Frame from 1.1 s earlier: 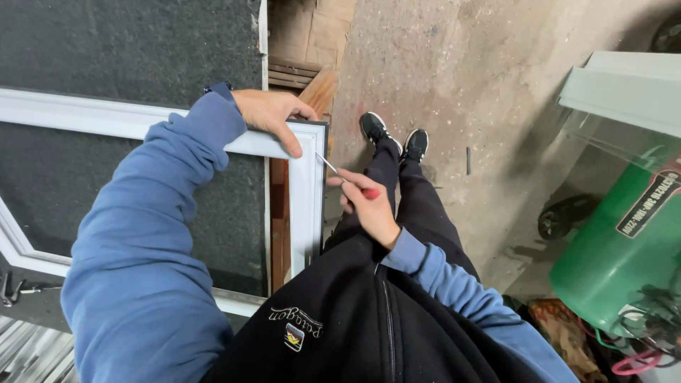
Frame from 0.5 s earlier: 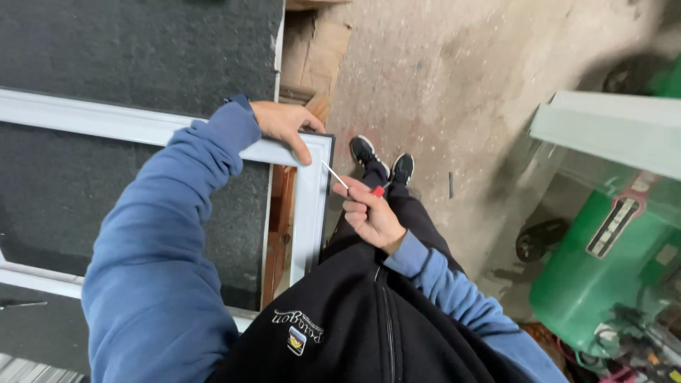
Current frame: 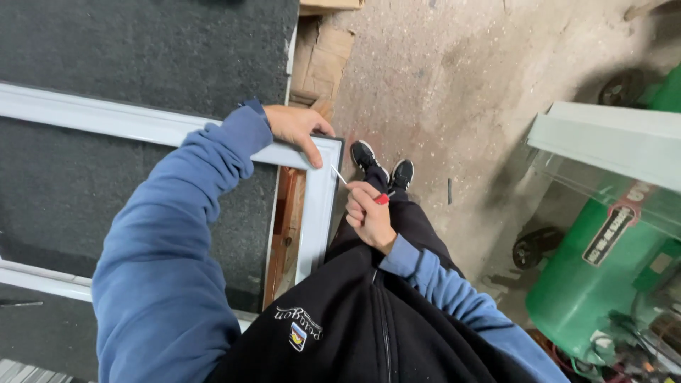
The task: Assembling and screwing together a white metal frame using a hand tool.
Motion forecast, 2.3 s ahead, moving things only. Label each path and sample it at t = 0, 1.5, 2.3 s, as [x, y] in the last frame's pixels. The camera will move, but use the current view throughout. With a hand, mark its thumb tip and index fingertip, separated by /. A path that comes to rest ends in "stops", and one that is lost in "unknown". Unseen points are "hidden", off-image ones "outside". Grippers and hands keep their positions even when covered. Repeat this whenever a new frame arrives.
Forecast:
red-handled screwdriver: [358, 190] [349, 206] [355, 207]
left hand: [317, 170]/[330, 151] [308, 177]/[320, 161] [312, 177]/[326, 160]
right hand: [356, 191]/[350, 190] [362, 222]/[352, 200] [359, 228]/[359, 210]

